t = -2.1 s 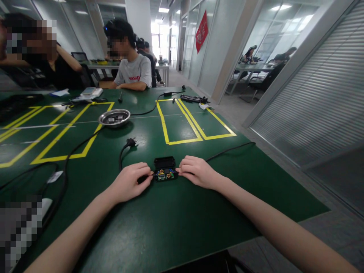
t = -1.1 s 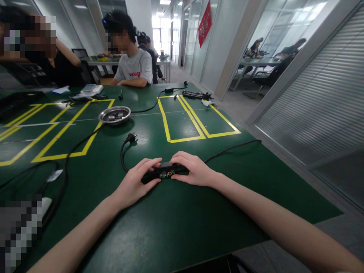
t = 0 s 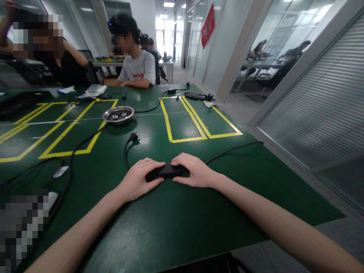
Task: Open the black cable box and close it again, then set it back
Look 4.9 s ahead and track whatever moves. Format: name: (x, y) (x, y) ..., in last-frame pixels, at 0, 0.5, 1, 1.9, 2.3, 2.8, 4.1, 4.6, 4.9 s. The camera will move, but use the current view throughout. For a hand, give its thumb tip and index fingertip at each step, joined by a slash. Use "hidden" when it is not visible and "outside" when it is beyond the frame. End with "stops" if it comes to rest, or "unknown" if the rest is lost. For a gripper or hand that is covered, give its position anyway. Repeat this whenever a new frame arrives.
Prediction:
black cable box lid: (168, 170) (170, 174) (170, 177) (170, 175) (171, 175) (168, 174) (228, 131) (227, 133) (227, 129)
black cable box base: (168, 175) (170, 179) (170, 182) (170, 179) (170, 179) (168, 178) (228, 134) (226, 135) (225, 137)
left hand: (161, 178)/(166, 166) (165, 178)/(168, 173) (168, 185)/(163, 175) (169, 181)/(166, 175) (169, 180)/(169, 174) (168, 181)/(166, 177) (160, 175)/(164, 173) (161, 175)/(165, 175) (161, 176)/(164, 176)
right hand: (173, 180)/(172, 170) (172, 177)/(173, 174) (172, 189)/(172, 175) (173, 183)/(171, 172) (172, 182)/(170, 173) (171, 191)/(166, 179) (223, 133)/(227, 128) (221, 135)/(226, 130) (231, 129)/(235, 128)

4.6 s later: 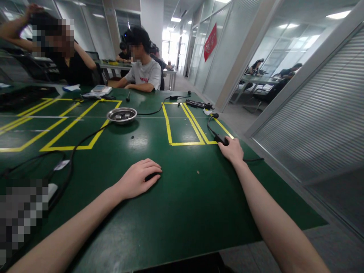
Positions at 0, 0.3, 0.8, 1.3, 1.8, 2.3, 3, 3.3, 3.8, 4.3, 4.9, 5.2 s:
black cable box lid: (224, 140) (224, 137) (225, 137) (212, 143) (196, 151) (174, 161) (159, 180) (161, 175) (166, 165) stops
black cable box base: (222, 143) (221, 144) (223, 142) (225, 141) (220, 142) (177, 174) (166, 197) stops
circuit board with black power cable: hidden (221, 142) (224, 140) (229, 141) (228, 140) (183, 166) (176, 177) (176, 177) (170, 179) (166, 178) stops
left hand: (159, 176)/(163, 176) (159, 176)/(162, 177) (160, 177)/(161, 178) (159, 177)/(161, 178) (160, 177)/(161, 179) (162, 179)/(164, 172) (161, 193)/(164, 178) (163, 194)/(164, 177) (161, 189)/(165, 169) (161, 192)/(164, 171) (163, 196)/(166, 169) (164, 194)/(165, 170)
right hand: (218, 142)/(223, 137) (228, 138)/(232, 136) (217, 143)/(229, 132) (220, 142)/(227, 139) (219, 141)/(224, 140) (179, 172)/(175, 164) (175, 184)/(182, 174) (175, 183)/(186, 178) (174, 181)/(182, 181) (169, 183)/(179, 182) stops

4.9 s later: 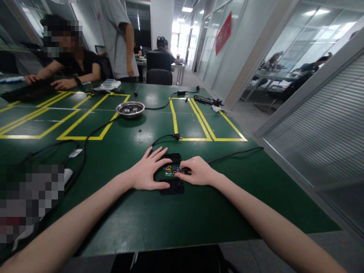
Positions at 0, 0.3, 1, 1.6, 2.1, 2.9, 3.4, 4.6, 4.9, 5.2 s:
black cable box base: (172, 187) (172, 187) (172, 187) (172, 187) (171, 186) (173, 188) (173, 190) (172, 175) (172, 172) (172, 172)
circuit board with black power cable: (172, 170) (172, 170) (170, 185) (171, 186) (171, 183) (171, 185) (172, 187) (173, 174) (172, 170) (172, 170)
left hand: (167, 188)/(171, 163) (168, 186)/(171, 164) (158, 178)/(149, 179) (157, 187)/(153, 184) (158, 182)/(156, 181) (157, 182)/(155, 184) (159, 183)/(162, 186) (166, 182)/(165, 166) (166, 179)/(167, 150) (166, 178)/(171, 155)
right hand: (174, 175)/(182, 175) (174, 174)/(182, 174) (174, 188)/(184, 191) (175, 189)/(185, 189) (178, 176)/(192, 183) (178, 181)/(192, 187) (183, 182)/(196, 187) (182, 168)/(186, 169) (183, 154)/(179, 150) (181, 161)/(174, 154)

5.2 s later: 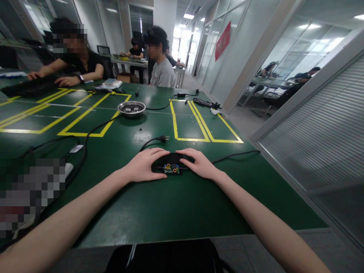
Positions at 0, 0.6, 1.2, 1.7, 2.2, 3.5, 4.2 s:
black cable box lid: (170, 159) (170, 165) (173, 166) (170, 164) (171, 162) (173, 165) (205, 136)
black cable box base: (171, 171) (172, 172) (173, 172) (171, 168) (171, 167) (173, 169) (204, 139)
left hand: (165, 176)/(171, 154) (166, 174)/(172, 156) (169, 171)/(171, 164) (172, 171)/(170, 161) (169, 169)/(165, 163) (173, 170)/(165, 168) (170, 179)/(175, 162)
right hand: (180, 160)/(173, 153) (178, 168)/(173, 161) (177, 178)/(170, 163) (176, 170)/(168, 160) (175, 171)/(170, 159) (176, 172)/(172, 162) (200, 140)/(201, 130)

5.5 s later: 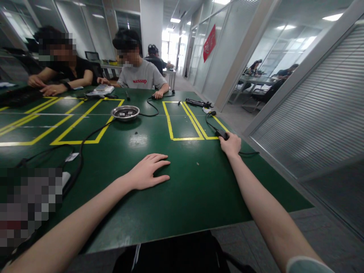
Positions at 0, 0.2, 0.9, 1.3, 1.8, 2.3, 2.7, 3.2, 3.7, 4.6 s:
black cable box lid: (222, 134) (221, 133) (224, 130) (223, 132) hidden hidden hidden (165, 162) (169, 152) (171, 152)
black cable box base: (222, 136) (220, 135) (220, 137) (220, 137) (222, 137) (206, 142) (188, 148) (173, 174) stops
circuit board with black power cable: hidden hidden (219, 135) (221, 135) (227, 135) (208, 141) (191, 146) (172, 167) stops
left hand: (168, 177)/(171, 165) (168, 177)/(171, 164) (168, 179)/(171, 165) (168, 179)/(172, 161) (167, 177)/(172, 162) (167, 178)/(171, 164) (167, 175)/(170, 162) (168, 180)/(170, 162) (166, 180)/(167, 163) (163, 165)/(164, 168)
right hand: (220, 136)/(224, 133) (219, 136)/(223, 132) (228, 130)/(228, 132) (225, 133)/(229, 132) (221, 133)/(226, 133) unknown

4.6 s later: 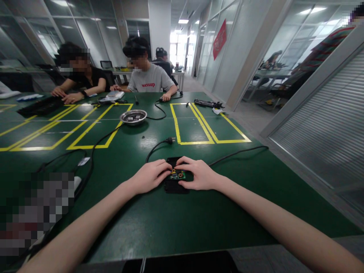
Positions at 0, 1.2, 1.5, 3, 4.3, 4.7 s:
black cable box base: (176, 187) (176, 187) (176, 187) (178, 175) stops
circuit board with black power cable: (178, 174) (176, 166) (177, 182) (176, 172) stops
left hand: (170, 171)/(172, 173) (169, 167)/(170, 166) (172, 184)/(171, 179) (172, 179)/(169, 172) (172, 180)/(175, 160) (172, 180)/(174, 163)
right hand: (179, 183)/(173, 172) (186, 161)/(186, 166) (185, 179)/(187, 182) (185, 171)/(185, 170) (183, 165)/(181, 160) (183, 165)/(181, 164)

